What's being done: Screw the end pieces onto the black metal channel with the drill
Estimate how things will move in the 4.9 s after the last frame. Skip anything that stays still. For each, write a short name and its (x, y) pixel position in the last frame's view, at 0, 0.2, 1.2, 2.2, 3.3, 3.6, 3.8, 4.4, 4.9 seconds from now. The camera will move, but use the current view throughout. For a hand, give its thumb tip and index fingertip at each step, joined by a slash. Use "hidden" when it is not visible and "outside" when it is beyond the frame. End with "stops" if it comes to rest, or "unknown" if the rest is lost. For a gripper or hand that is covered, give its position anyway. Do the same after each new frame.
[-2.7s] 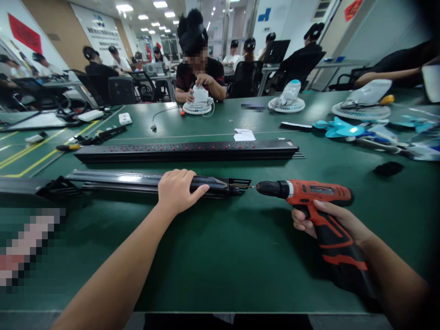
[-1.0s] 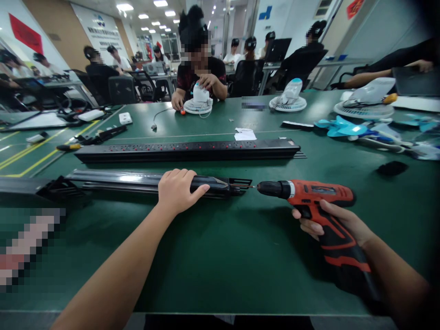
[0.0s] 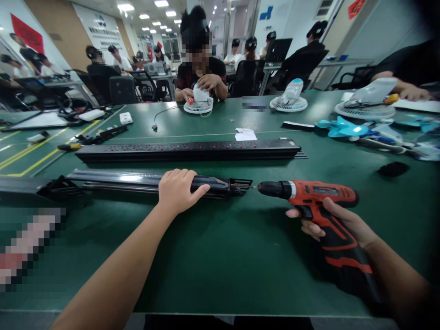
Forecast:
right hand: (324, 200)/(294, 214) (325, 200)/(295, 213) (332, 207)/(302, 210) (322, 205)/(304, 214) stops

